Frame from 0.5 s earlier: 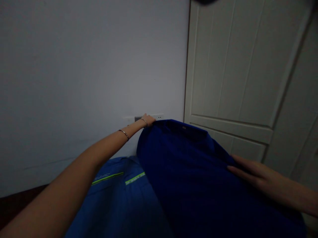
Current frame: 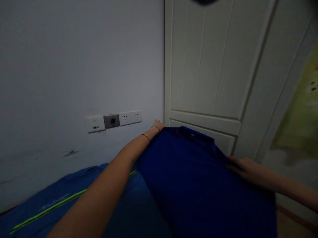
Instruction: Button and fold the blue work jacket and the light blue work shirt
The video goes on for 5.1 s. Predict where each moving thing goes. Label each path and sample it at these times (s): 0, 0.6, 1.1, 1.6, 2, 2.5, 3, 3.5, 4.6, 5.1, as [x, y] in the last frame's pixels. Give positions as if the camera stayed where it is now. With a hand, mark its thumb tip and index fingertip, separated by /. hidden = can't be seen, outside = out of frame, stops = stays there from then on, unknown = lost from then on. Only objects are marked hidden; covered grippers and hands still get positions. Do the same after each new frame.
dark blue work jacket: [204, 188] [202, 199] [182, 177] stops
light blue work shirt with neon stripes: [107, 206] [107, 206] [107, 206] [107, 206] [107, 206] [107, 206] [107, 206] outside outside outside
left hand: [161, 127]/[162, 128] [165, 149]/[161, 144] [146, 174]/[141, 165] [125, 194]/[121, 182] [78, 210]/[76, 197] unknown

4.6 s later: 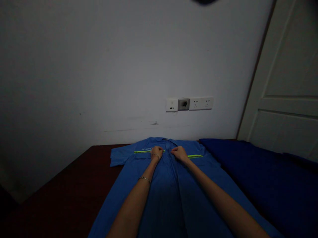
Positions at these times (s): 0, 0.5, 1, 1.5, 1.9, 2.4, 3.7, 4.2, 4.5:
left hand: [163, 150]/[163, 150] [163, 150]/[163, 149] [163, 150]/[164, 149] [166, 148]/[168, 148] [167, 149]/[169, 147] [167, 150]/[168, 150] stops
right hand: [172, 152]/[171, 152] [172, 148]/[171, 147] [171, 145]/[171, 145] [171, 145]/[170, 146] [172, 145]/[171, 145] [171, 146]/[171, 147] [174, 149]/[170, 148] [171, 148]/[170, 148] [170, 148]/[169, 148]

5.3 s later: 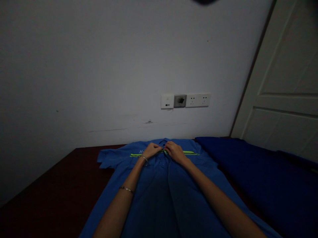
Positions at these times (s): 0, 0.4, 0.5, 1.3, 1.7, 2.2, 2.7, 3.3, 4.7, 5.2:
left hand: [163, 148]/[161, 153] [164, 149]/[161, 153] [163, 149]/[161, 153] [164, 150]/[164, 144] [164, 150]/[164, 149] stops
right hand: [165, 149]/[165, 150] [165, 149]/[165, 150] [165, 149]/[165, 150] [166, 148]/[165, 149] [166, 148]/[166, 149] [168, 146]/[165, 144] [167, 149]/[162, 146] [168, 150]/[164, 146] [166, 148]/[167, 145] [166, 148]/[167, 144]

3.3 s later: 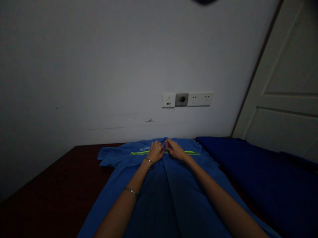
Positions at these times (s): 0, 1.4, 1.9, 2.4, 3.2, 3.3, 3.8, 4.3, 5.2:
light blue work shirt with neon stripes: [166, 184] [166, 184] [166, 184] [167, 183] [168, 188] [168, 188] [171, 194] [167, 191] [169, 185]
left hand: [164, 151]/[165, 151] [163, 150]/[164, 150] [164, 150]/[164, 149] [164, 150]/[163, 149] [161, 135]/[162, 134] [163, 140]/[164, 140] [139, 154]/[140, 154] [130, 155]/[132, 158] [144, 164]/[142, 164]

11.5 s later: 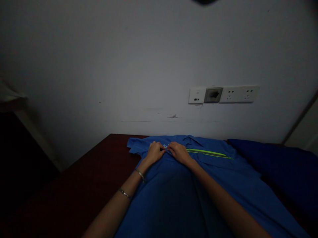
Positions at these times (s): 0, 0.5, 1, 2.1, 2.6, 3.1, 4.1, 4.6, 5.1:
left hand: [166, 150]/[165, 150] [163, 152]/[164, 152] [165, 152]/[166, 152] [166, 152]/[165, 152] [165, 151]/[164, 152] [165, 151]/[165, 153] [165, 151]/[166, 151] [167, 157]/[165, 149] [165, 146]/[167, 147]
right hand: [169, 149]/[167, 150] [168, 150]/[167, 150] [168, 150]/[167, 150] [169, 149]/[168, 150] [168, 148]/[167, 149] [168, 149]/[167, 150] [167, 149]/[167, 150] [190, 132]/[187, 131] [225, 144]/[219, 144]

